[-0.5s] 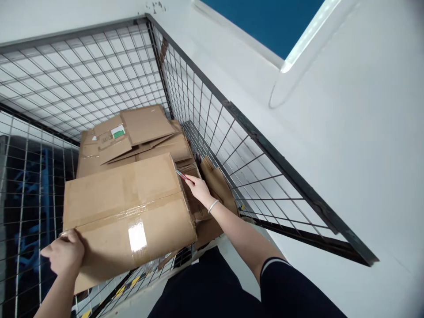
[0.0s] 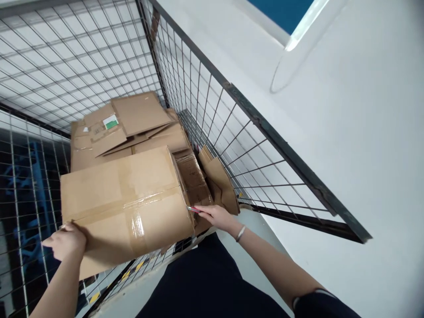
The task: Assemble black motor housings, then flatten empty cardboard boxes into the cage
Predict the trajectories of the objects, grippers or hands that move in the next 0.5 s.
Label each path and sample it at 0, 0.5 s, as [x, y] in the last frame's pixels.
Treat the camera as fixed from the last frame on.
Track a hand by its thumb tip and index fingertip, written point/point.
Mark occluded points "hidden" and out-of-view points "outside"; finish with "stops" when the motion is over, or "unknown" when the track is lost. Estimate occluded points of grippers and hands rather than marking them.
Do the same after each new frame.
red utility knife: [196, 210] [154, 168]
left hand: [69, 221]/[61, 231] [1, 298]/[33, 297]
right hand: [201, 214]/[194, 209] [160, 188]/[156, 176]

